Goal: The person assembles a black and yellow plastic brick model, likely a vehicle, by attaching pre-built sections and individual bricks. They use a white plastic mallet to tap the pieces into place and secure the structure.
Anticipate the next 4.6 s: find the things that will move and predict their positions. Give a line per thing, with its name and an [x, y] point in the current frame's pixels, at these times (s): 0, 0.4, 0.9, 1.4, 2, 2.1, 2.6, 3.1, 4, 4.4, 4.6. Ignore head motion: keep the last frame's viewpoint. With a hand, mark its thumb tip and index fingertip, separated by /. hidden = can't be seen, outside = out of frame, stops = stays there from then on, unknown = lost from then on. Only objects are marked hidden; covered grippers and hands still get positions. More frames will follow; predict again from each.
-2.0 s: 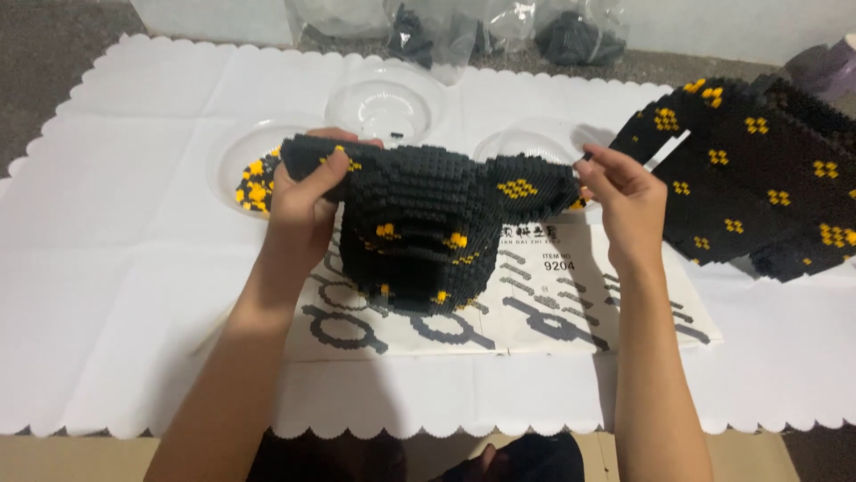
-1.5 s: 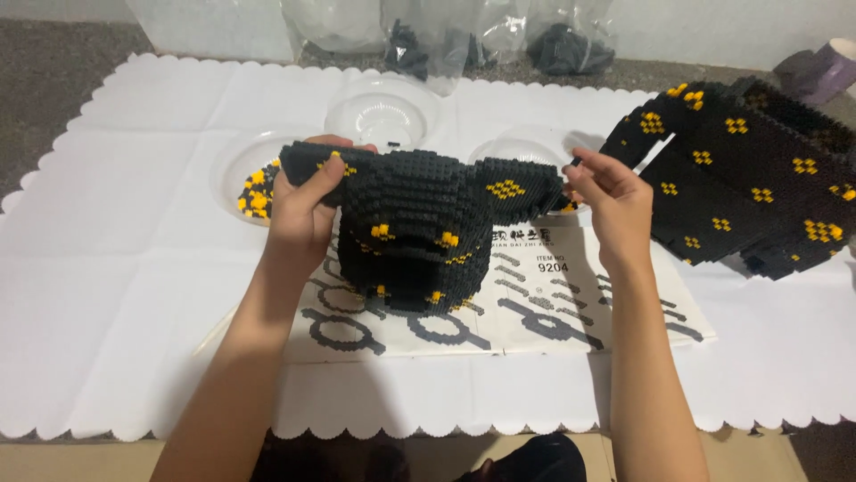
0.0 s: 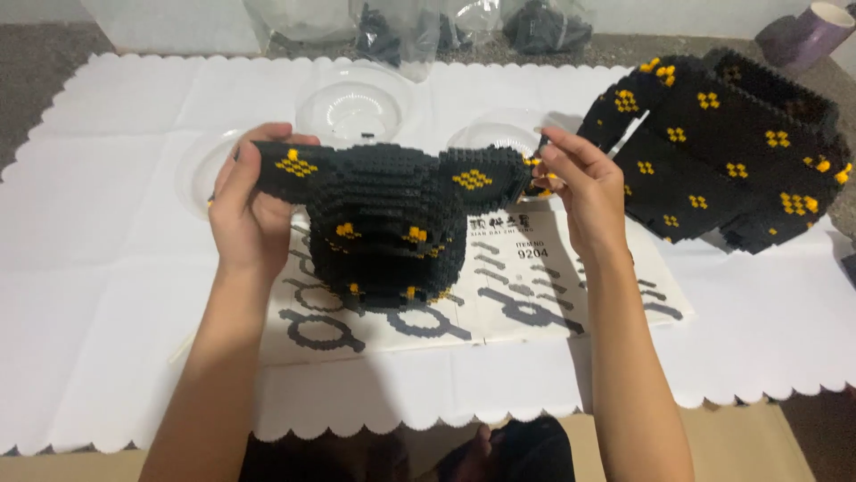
small black brick: [543, 141] [538, 139] [538, 139] [546, 139] [507, 90] [490, 106] [479, 114] [456, 153] hidden hidden hidden
left hand: [243, 142]/[285, 129] [242, 139]/[288, 129] [234, 140]/[288, 135] [237, 137]/[288, 133] [451, 115]/[441, 35] [493, 133]/[491, 51] [480, 120]/[484, 116] [453, 163]/[458, 151] [446, 164]/[436, 153] [443, 172]/[432, 173] [442, 174]/[433, 170]
right hand: [546, 152]/[547, 134] [540, 152]/[542, 132] [542, 152]/[540, 134] [553, 152]/[545, 134] [518, 105]/[510, 80] [503, 114]/[497, 91] [547, 122]/[531, 115] [610, 115]/[586, 110] [474, 179]/[470, 151] [474, 193]/[472, 160] [473, 193]/[471, 160]

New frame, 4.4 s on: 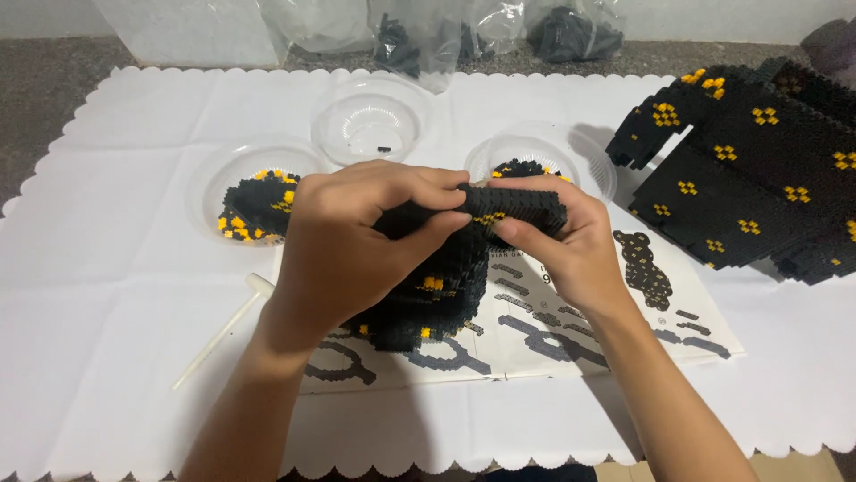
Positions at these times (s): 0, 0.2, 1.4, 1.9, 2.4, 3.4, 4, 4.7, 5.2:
black and yellow brick bear head: [415, 270] [412, 271] [413, 262] [413, 261] [413, 261] [401, 259] [400, 260] [407, 263] [406, 264]
left hand: [465, 209]/[453, 211] [464, 211]/[453, 208] [466, 195]/[464, 183] [467, 193]/[462, 185] [467, 195]/[464, 189] [458, 193]/[454, 193] [451, 187]/[442, 190] [462, 194]/[440, 202] [467, 202]/[453, 199]

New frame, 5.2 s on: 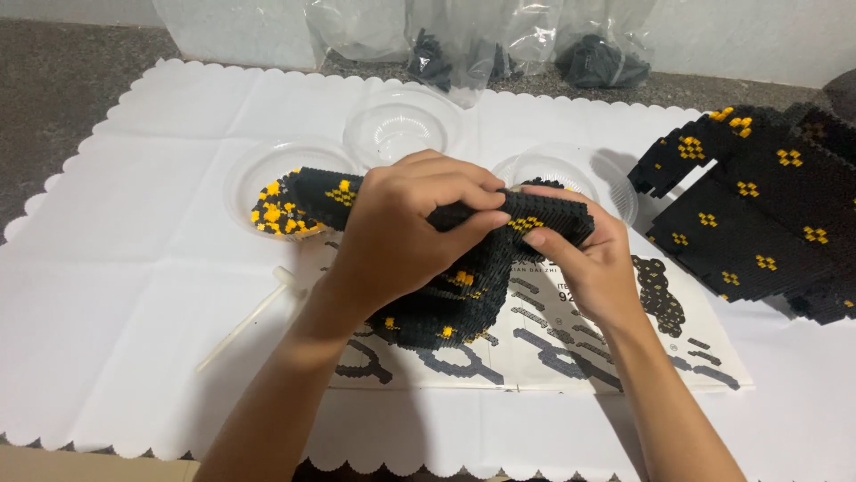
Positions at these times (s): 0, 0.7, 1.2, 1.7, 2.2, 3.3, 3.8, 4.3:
black and yellow brick bear head: [441, 268] [433, 287] [435, 267] [435, 273] [427, 272] [441, 282] stops
white plastic mallet: [254, 311] [254, 311] [267, 299] [279, 289] [481, 189] [541, 166] [526, 184] [544, 125]
left hand: [509, 214]/[497, 210] [507, 252]/[501, 269] [474, 199]/[473, 194] [263, 316]/[270, 294] [448, 189]/[473, 163] [516, 141]/[530, 130] [503, 145]/[515, 146] [512, 110]/[530, 77]
right hand: [528, 234]/[527, 193] [526, 277]/[531, 237] [522, 235]/[524, 191] [518, 236]/[526, 186] [525, 231]/[524, 186] [527, 219]/[528, 184] [528, 217]/[524, 192] [527, 221]/[522, 193]

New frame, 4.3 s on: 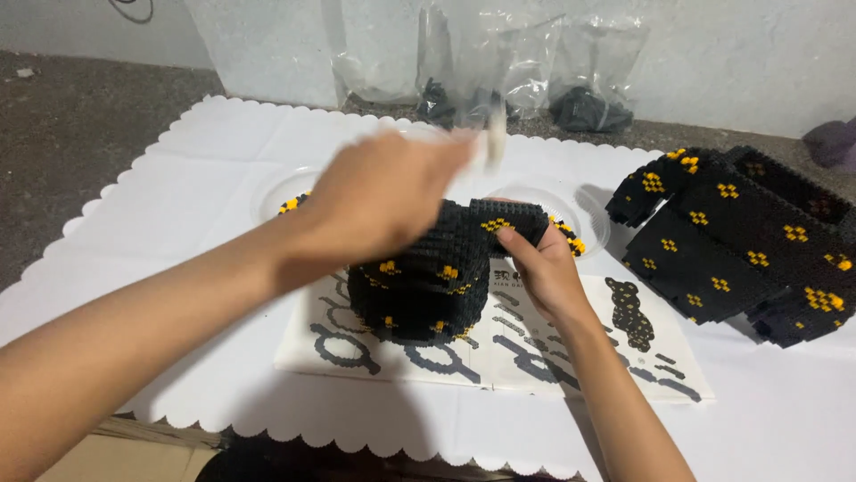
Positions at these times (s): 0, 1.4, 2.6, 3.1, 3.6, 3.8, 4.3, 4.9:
white plastic mallet: [484, 142] [449, 161] [539, 151] [490, 166] [474, 218] [424, 112] [242, 134] [238, 144]
left hand: [461, 131]/[481, 110] [455, 123]/[476, 109] [492, 178]/[500, 180] [456, 185]/[476, 163] [450, 210]/[468, 206] [391, 136]/[430, 124] [242, 153]/[256, 135] [241, 159]/[255, 137]
right hand: [498, 228]/[496, 206] [493, 226]/[491, 205] [556, 225]/[562, 212] [561, 245]/[551, 225] [564, 240]/[559, 218] [569, 246]/[555, 224] [557, 238]/[539, 240] [548, 244]/[546, 233]

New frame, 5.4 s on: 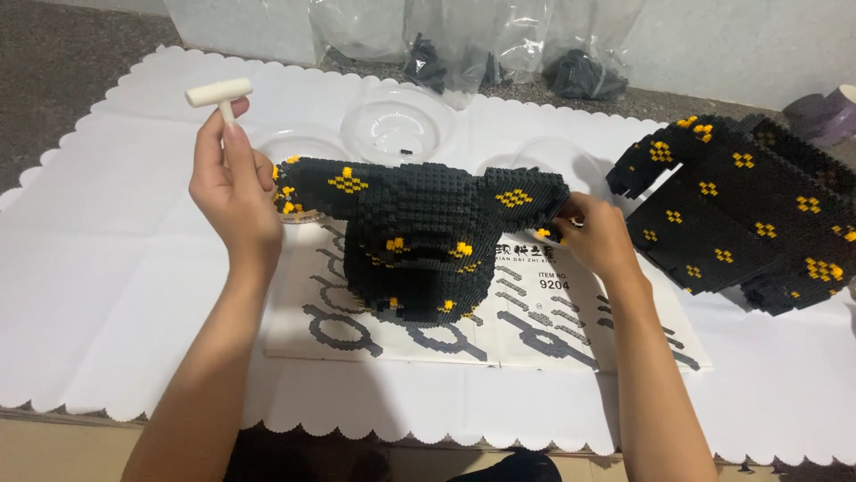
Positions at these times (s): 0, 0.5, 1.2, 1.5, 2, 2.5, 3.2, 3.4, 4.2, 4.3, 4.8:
white plastic mallet: [225, 110] [242, 111] [246, 115] [239, 106] [234, 110] [277, 126] hidden hidden hidden hidden hidden
small black brick: hidden hidden [605, 353] [605, 353] [620, 218] [483, 158] [566, 138] [557, 148] [538, 148] [547, 143] [537, 132]
left hand: [228, 127]/[247, 101] [246, 131]/[264, 106] [245, 134]/[267, 111] [243, 130]/[263, 112] [238, 134]/[260, 110] [276, 141]/[292, 133] [327, 204]/[322, 205] [328, 205]/[322, 206] [383, 96]/[389, 88] [475, 129]/[482, 108] [539, 142]/[547, 119]
right hand: [551, 223]/[551, 207] [565, 204]/[559, 186] [567, 204]/[562, 184] [616, 301]/[617, 311] [628, 228]/[626, 221] [483, 152]/[475, 144] [567, 125]/[563, 126] [558, 132]/[551, 131] [537, 147]/[534, 125] [540, 136]/[537, 108] [533, 120]/[524, 91]

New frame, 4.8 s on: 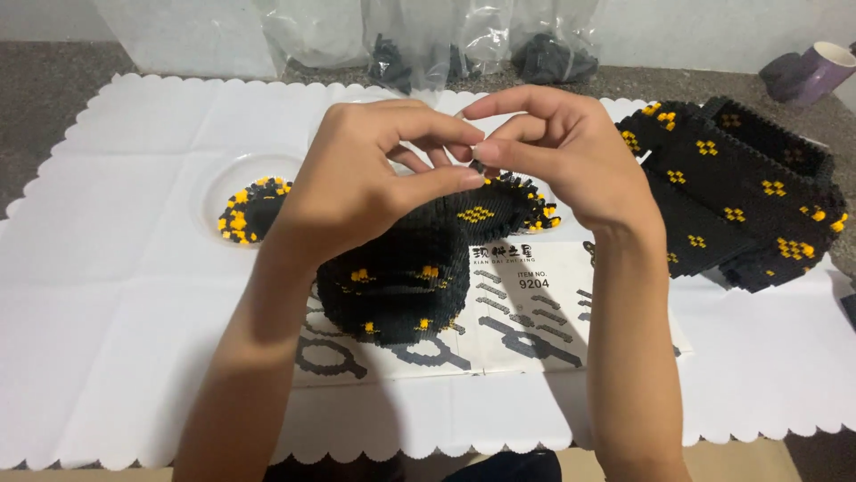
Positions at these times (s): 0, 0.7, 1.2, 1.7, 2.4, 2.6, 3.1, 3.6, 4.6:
small black brick: [477, 166] [467, 178] [452, 206] [452, 202] [439, 205] [442, 205] [441, 205] [440, 204] hidden
left hand: [479, 177]/[485, 153] [472, 185]/[475, 176] [444, 210]/[443, 210] [449, 209]/[445, 205] [425, 200]/[436, 205] [426, 199]/[437, 205] [429, 199]/[434, 212] [422, 189]/[428, 203] [330, 212]/[325, 196]
right hand: [477, 149]/[468, 116] [501, 190]/[479, 145] [549, 215]/[526, 199] [547, 217]/[520, 186] [459, 220]/[441, 204] [459, 221]/[441, 205] [459, 219]/[440, 203] [456, 216]/[438, 202] [467, 235]/[440, 196]

